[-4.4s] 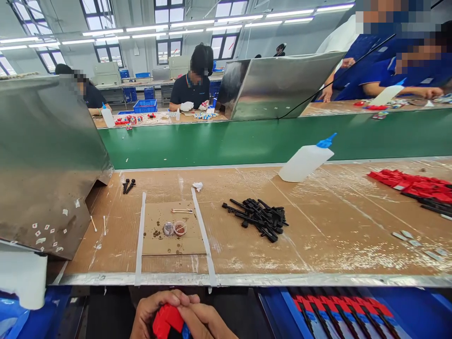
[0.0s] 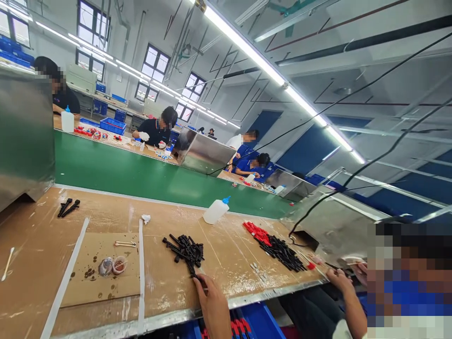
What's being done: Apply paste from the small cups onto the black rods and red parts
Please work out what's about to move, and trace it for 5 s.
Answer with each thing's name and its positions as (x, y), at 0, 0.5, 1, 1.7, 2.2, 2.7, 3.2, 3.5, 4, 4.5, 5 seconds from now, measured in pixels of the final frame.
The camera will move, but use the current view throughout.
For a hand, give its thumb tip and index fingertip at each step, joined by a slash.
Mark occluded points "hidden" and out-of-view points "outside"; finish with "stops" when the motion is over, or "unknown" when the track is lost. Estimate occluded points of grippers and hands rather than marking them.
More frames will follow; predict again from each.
black plastic rod: (198, 281) (190, 276) (112, 329) (92, 310) (94, 310) (97, 310) (97, 308) (97, 308) (97, 308) (98, 312) (97, 314)
cotton swab: hidden hidden hidden (122, 263) (113, 262) (128, 262) (130, 263) (123, 278) (110, 288) (107, 291) (107, 292)
right hand: (197, 279)/(198, 277) (198, 284)/(200, 278) (131, 292)/(130, 286) (127, 263)/(126, 260) (121, 265)/(117, 263) (134, 263)/(135, 260) (136, 263)/(139, 261) (132, 281)/(134, 274) (119, 295)/(116, 286) (114, 301)/(109, 288) (114, 294)/(111, 295)

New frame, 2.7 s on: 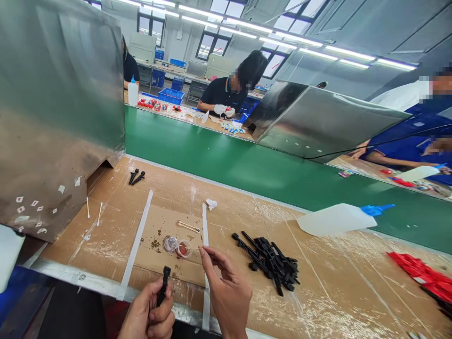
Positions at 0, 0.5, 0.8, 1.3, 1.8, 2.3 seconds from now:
cotton swab: (194, 249) (196, 251) (191, 269) (177, 275) (174, 276) (174, 278)
right hand: (202, 254)/(202, 250) (205, 255)/(205, 252) (201, 277)/(204, 271) (186, 285)/(185, 278) (181, 289)/(178, 279) (181, 283)/(180, 285)

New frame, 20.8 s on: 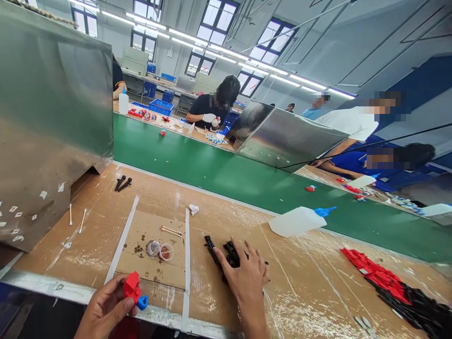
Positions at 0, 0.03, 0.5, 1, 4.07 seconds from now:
pile of black plastic rods: (230, 257) (230, 258) (233, 266) (234, 272) (234, 272)
left hand: (132, 294)/(134, 276) (132, 294)/(133, 277) (137, 294)/(138, 280) (135, 295)/(138, 285) (142, 301)/(149, 303)
right hand: (217, 251)/(232, 239) (218, 251)/(232, 240) (212, 258)/(215, 246) (173, 255)/(172, 253) (176, 279)/(175, 274)

